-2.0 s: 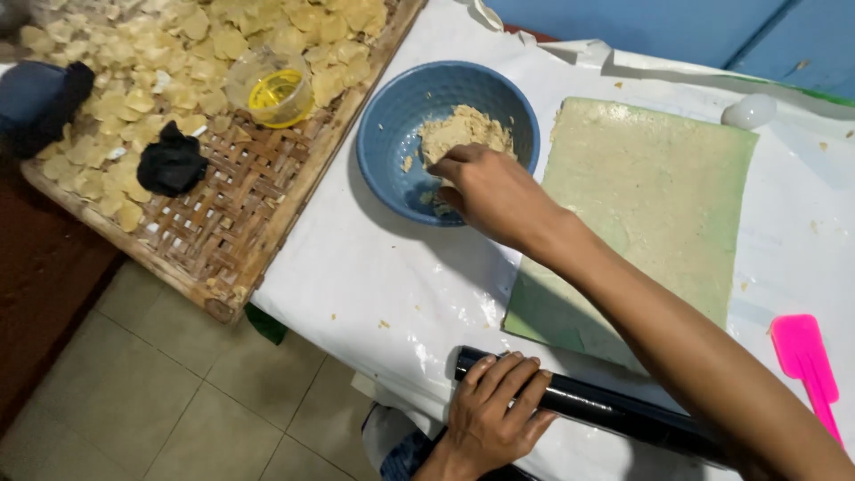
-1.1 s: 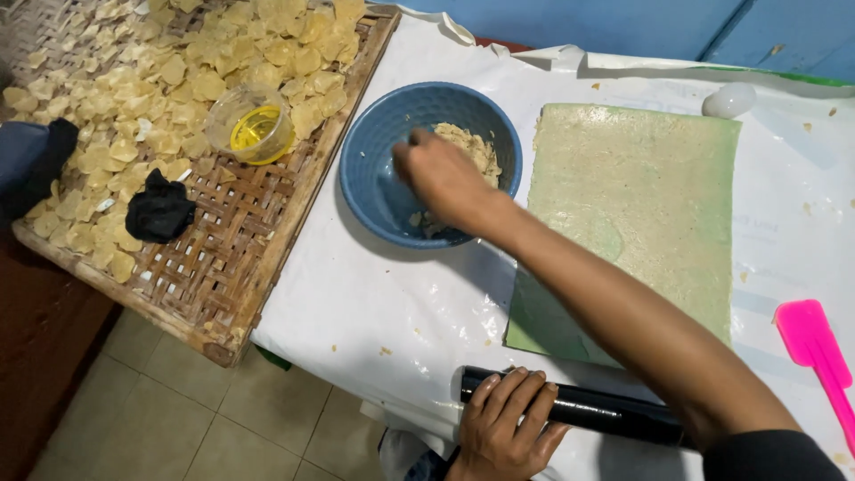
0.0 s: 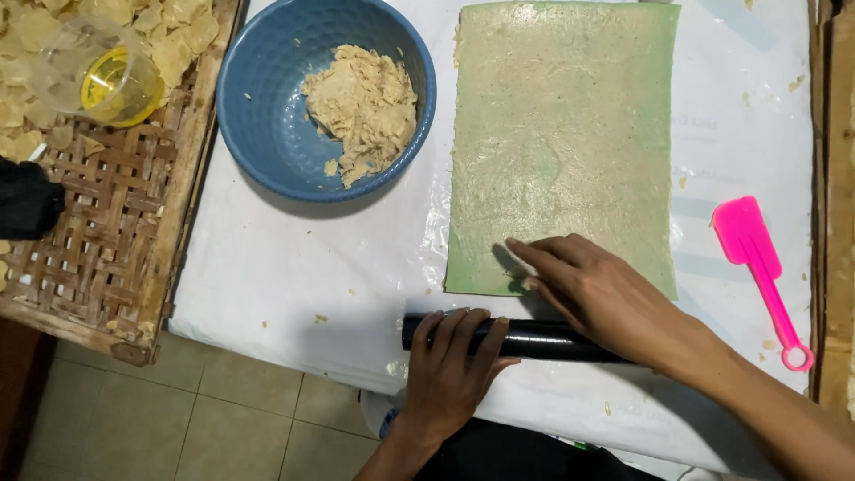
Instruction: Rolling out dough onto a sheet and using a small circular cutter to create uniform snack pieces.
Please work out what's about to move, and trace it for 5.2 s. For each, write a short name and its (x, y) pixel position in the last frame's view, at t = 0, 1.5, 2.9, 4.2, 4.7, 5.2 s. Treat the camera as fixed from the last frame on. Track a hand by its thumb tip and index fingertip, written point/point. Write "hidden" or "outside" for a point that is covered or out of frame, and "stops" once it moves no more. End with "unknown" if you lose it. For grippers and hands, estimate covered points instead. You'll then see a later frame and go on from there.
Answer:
black rolling pin: (548, 339) (524, 318) (515, 327) (524, 314) (526, 330) (525, 327)
small pinch of dough: hidden hidden hidden (503, 277) (509, 275) (526, 262)
left hand: (517, 358)/(501, 317) (493, 348)/(466, 319) (476, 344)/(460, 320) (481, 336)/(465, 314) (491, 344)/(484, 301) (494, 343)/(485, 298)
right hand: (538, 288)/(514, 243) (454, 214)/(455, 173) (329, 153)/(343, 157) (516, 280)/(511, 260) (521, 304)/(513, 250) (559, 290)/(559, 229)

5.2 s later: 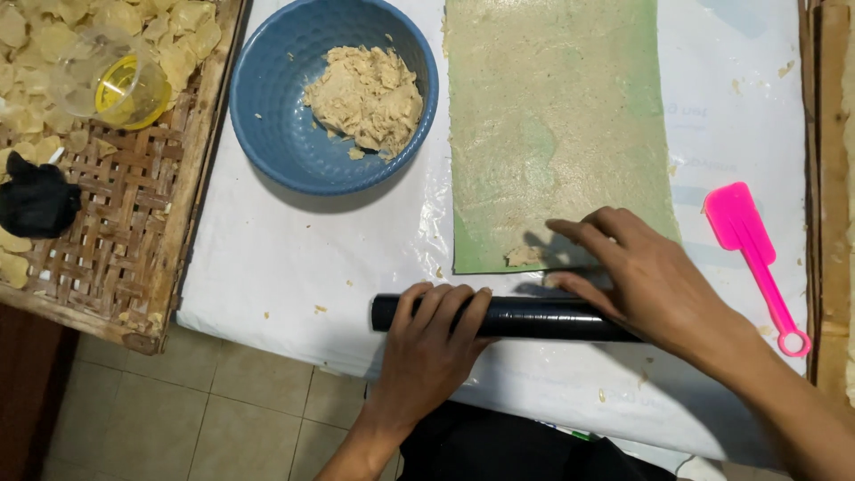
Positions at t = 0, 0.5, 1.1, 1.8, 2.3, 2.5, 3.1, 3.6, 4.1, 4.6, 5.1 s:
black rolling pin: (525, 317) (510, 231) (517, 284) (521, 339) (520, 338) (518, 338) (499, 282) (486, 216) (511, 298) (524, 336) (527, 342)
small pinch of dough: (525, 254) hidden hidden (523, 332) (509, 318) (480, 269) (470, 256) hidden hidden hidden hidden
left hand: (495, 334)/(484, 289) (491, 248)/(471, 193) (492, 339)/(473, 280) (494, 357)/(469, 319) (494, 358)/(469, 318) (495, 357)/(467, 318) (464, 307)/(446, 263) (466, 207)/(433, 159) (472, 355)/(461, 309) (482, 351)/(475, 314) (485, 352)/(484, 323)
right hand: (558, 280)/(557, 220) (564, 196)/(582, 144) (568, 302)/(586, 239) (548, 351)/(533, 304) (530, 330)/(520, 292) (498, 278)/(488, 248) (525, 266)/(528, 219) (521, 180)/(531, 132) (552, 357)/(559, 298) (648, 345)/(655, 309) (676, 320)/(642, 300)

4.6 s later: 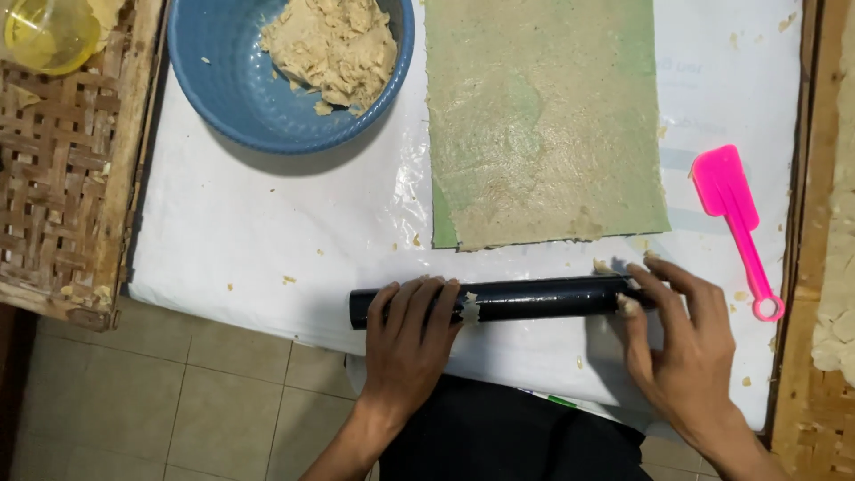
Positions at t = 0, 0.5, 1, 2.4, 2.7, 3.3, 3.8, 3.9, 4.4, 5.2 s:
black rolling pin: (505, 301) (508, 306) (502, 310) (512, 279) (508, 280) (457, 193) (467, 203) (470, 217) (498, 231) (504, 223)
left hand: (462, 318)/(453, 280) (464, 318)/(463, 288) (463, 325)/(461, 290) (476, 304)/(450, 273) (471, 303)/(447, 275) (423, 220)/(404, 173) (444, 255)/(410, 190) (431, 278)/(416, 219) (428, 263)/(420, 221) (461, 263)/(413, 213)
right hand: (629, 305)/(638, 268) (658, 278)/(624, 259) (701, 270)/(687, 243) (473, 235)/(446, 201) (450, 212)/(437, 194) (474, 178)/(482, 152) (482, 217)/(490, 147) (491, 249)/(498, 181) (521, 236)/(520, 181) (514, 225)/(507, 153)

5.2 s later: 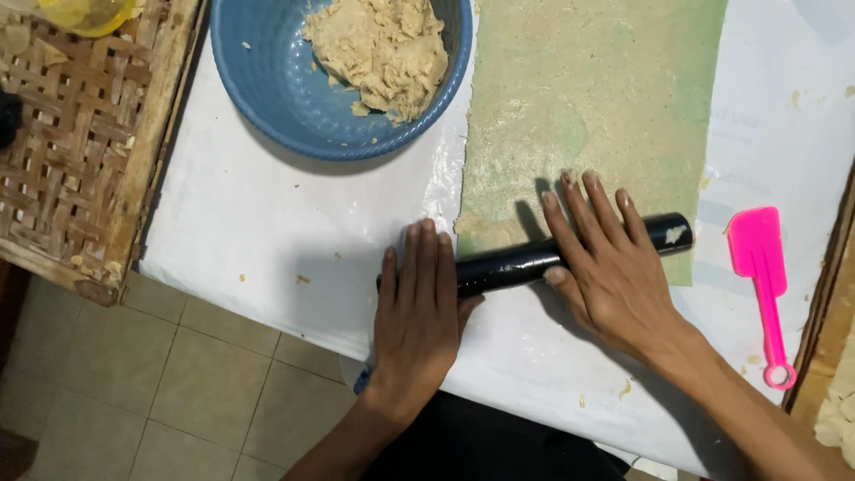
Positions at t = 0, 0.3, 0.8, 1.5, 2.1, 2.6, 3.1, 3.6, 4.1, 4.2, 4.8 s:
black rolling pin: (536, 261) (573, 262) (514, 230) (482, 218) (489, 233) (495, 234) (490, 224) (512, 279) (526, 276) (528, 262) (535, 206)
left hand: (483, 291)/(444, 234) (522, 353)/(480, 315) (502, 326)/(451, 271) (470, 319)/(432, 268) (478, 319)/(423, 276) (463, 312)/(432, 255) (443, 241)/(445, 203) (476, 354)/(469, 311) (452, 293)/(457, 252) (466, 279)/(463, 233) (499, 222)/(468, 153)
right hand: (547, 265)/(551, 190) (606, 290)/(599, 218) (459, 230)/(438, 175) (394, 170)/(412, 167) (466, 214)/(450, 162) (488, 202)/(493, 150) (532, 167)/(550, 125) (543, 313)/(569, 245) (564, 312)/(573, 261) (562, 295)/(573, 238) (568, 195)/(601, 120)

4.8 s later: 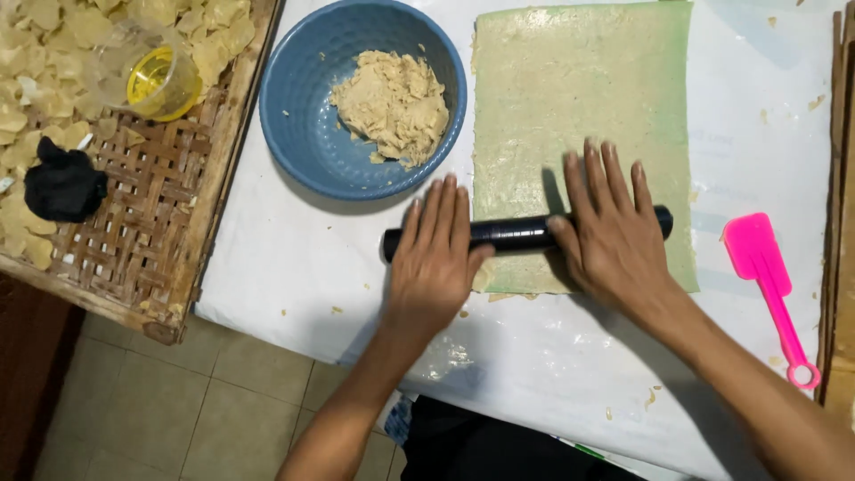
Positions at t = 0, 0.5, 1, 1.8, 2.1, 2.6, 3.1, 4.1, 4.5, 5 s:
black rolling pin: (528, 232) (532, 317) (525, 244) (427, 301) (282, 289) (300, 246) stops
pink plastic spatula: (769, 285) (769, 285) (769, 285) (769, 285) (759, 277) (779, 269) (517, 57) (485, 99) (491, 168) (494, 258)
left hand: (494, 247)/(461, 190) (463, 331)/(466, 291) (475, 276)/(452, 229) (401, 399)/(365, 372) (329, 373)/(278, 368) (404, 329)/(359, 310) (408, 334)/(377, 317) (414, 324)/(383, 302) stops
right hand: (552, 219)/(574, 154) (573, 329)/(574, 279) (528, 215)/(540, 157) (753, 321)/(799, 288) (761, 305)/(777, 289) (770, 304)/(795, 287) (536, 64)/(551, 82) (503, 104)/(504, 111) (501, 174)/(518, 199) (511, 280)/(521, 301)

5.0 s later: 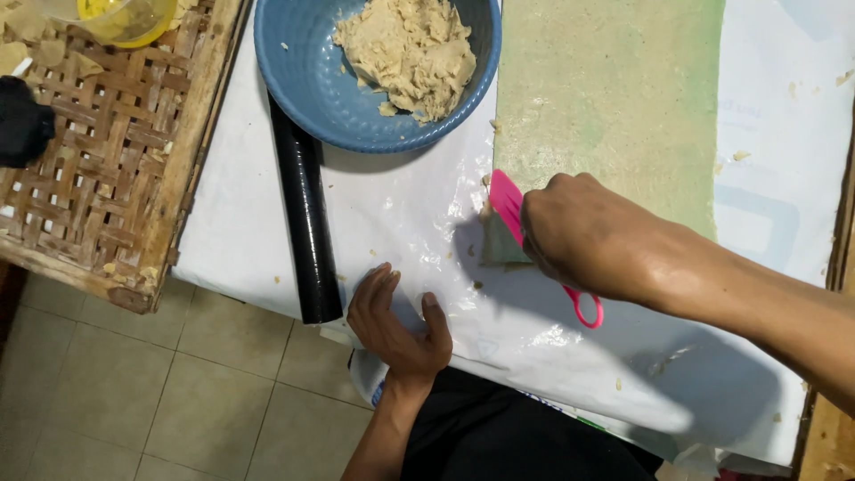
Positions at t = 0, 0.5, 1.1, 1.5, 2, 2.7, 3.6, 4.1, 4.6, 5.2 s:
pink plastic spatula: (518, 224) (518, 283) (630, 296) (634, 292) (552, 283) (654, 287) (724, 298) (742, 278) (774, 209) (797, 98)
dough trimmings: hidden hidden (550, 277) (550, 277) (550, 277) (550, 277) (431, 110) hidden hidden hidden
left hand: (428, 290)/(399, 270) (429, 291)/(400, 271) (430, 297)/(402, 276) (428, 294)/(403, 272) (427, 294)/(401, 273) (495, 280)/(491, 264) (415, 116)/(391, 111) (340, 78)/(339, 74) (342, 75)/(334, 37) (514, 104)/(501, 101)
right hand: (549, 247)/(558, 269) (544, 309)/(562, 337) (684, 323)/(670, 292) (682, 328)/(659, 283) (589, 309)/(572, 268) (676, 296)/(679, 287) (755, 309)/(758, 306) (776, 295)/(780, 288) (798, 237)/(805, 213) outside

